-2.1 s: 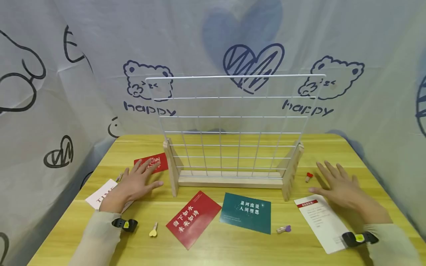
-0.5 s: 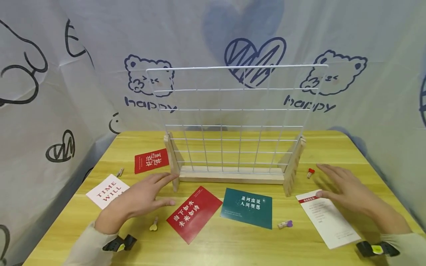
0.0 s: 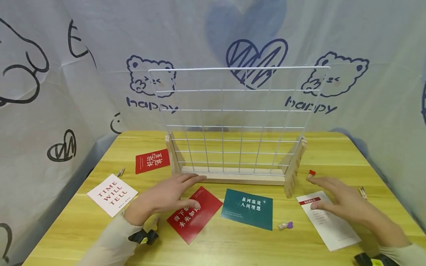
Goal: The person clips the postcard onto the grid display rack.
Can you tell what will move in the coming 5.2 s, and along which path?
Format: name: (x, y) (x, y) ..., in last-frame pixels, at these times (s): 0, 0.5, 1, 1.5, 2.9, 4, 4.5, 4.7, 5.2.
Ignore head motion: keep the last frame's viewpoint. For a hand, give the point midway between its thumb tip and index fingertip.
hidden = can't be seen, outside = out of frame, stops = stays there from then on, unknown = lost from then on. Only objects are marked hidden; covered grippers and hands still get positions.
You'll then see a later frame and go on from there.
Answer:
dark green postcard: (248, 209) (248, 209) (248, 209) (248, 209) (248, 212) (255, 209) (260, 203) (262, 200) (268, 183)
wooden clip with purple heart: (286, 225) (286, 225) (286, 225) (286, 225) (284, 226) (291, 205) (292, 196) (292, 193) (295, 174)
left hand: (202, 188) (226, 190) (238, 192) (239, 196) (235, 200) (239, 194) (245, 186) (246, 183) (249, 170)
right hand: (302, 189) (291, 205) (282, 213) (277, 219) (278, 221) (282, 203) (286, 195) (286, 191) (289, 170)

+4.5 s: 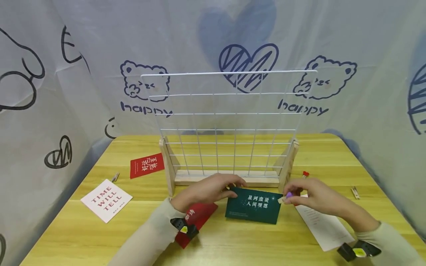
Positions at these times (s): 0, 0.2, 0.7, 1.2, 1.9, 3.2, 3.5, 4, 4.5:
dark green postcard: (254, 205) (256, 201) (261, 184) (265, 171) (270, 153) (271, 117) (271, 114) (269, 109) (268, 108)
wooden clip with purple heart: (286, 197) (286, 194) (287, 175) (289, 160) (286, 135) (285, 95) (285, 92) (281, 85) (277, 86)
left hand: (240, 188) (240, 185) (243, 172) (246, 162) (250, 142) (251, 108) (251, 105) (250, 99) (249, 97)
right hand: (279, 196) (279, 192) (282, 171) (285, 158) (283, 133) (285, 90) (282, 87) (279, 79) (274, 81)

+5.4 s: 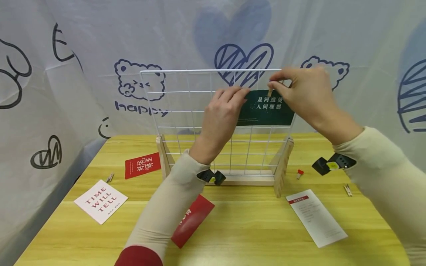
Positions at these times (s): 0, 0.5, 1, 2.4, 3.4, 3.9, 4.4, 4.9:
left hand: (244, 96) (242, 96) (241, 97) (220, 122) (182, 161) (171, 180) (162, 196) (157, 208)
right hand: (266, 85) (268, 85) (269, 85) (270, 100) (240, 145) (223, 165) (211, 179) (203, 187)

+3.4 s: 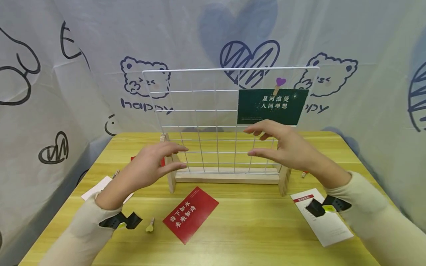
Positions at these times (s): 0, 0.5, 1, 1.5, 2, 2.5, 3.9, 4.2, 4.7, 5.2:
wooden clip with yellow heart: (150, 225) (150, 225) (150, 225) (150, 225) (150, 225) (151, 225) (150, 219) (152, 219) (153, 213) (151, 210)
left hand: (187, 158) (176, 177) (167, 193) (162, 204) (158, 211) (157, 219) (156, 215) (156, 215) (154, 210) (153, 208)
right hand: (245, 143) (228, 163) (216, 176) (208, 184) (202, 189) (199, 195) (196, 204) (198, 205) (202, 206) (202, 205)

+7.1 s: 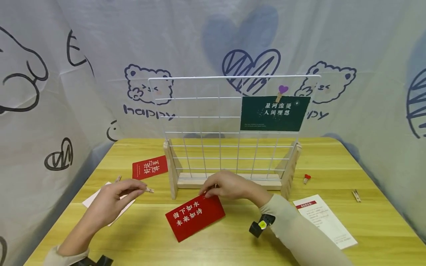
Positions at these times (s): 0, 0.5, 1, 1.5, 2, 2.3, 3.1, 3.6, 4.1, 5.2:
large red postcard with white Chinese text: (195, 215) (191, 204) (188, 191) (187, 173) (186, 158) (186, 149) (188, 127) (188, 117) (190, 114) (192, 113)
wooden clip with yellow heart: (148, 190) (150, 182) (158, 171) (158, 158) (160, 142) (164, 135) (167, 114) (169, 101) (178, 94) (185, 93)
left hand: (147, 188) (150, 179) (157, 171) (154, 155) (157, 139) (162, 132) (165, 111) (168, 96) (177, 89) (186, 89)
right hand: (202, 192) (201, 183) (201, 173) (199, 157) (199, 144) (199, 137) (201, 116) (202, 106) (202, 102) (205, 100)

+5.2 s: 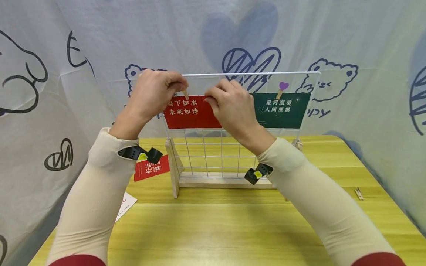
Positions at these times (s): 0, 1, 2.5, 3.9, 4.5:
left hand: (186, 88) (190, 89) (185, 89) (178, 119) (180, 133)
right hand: (205, 98) (205, 99) (205, 99) (217, 113) (236, 124)

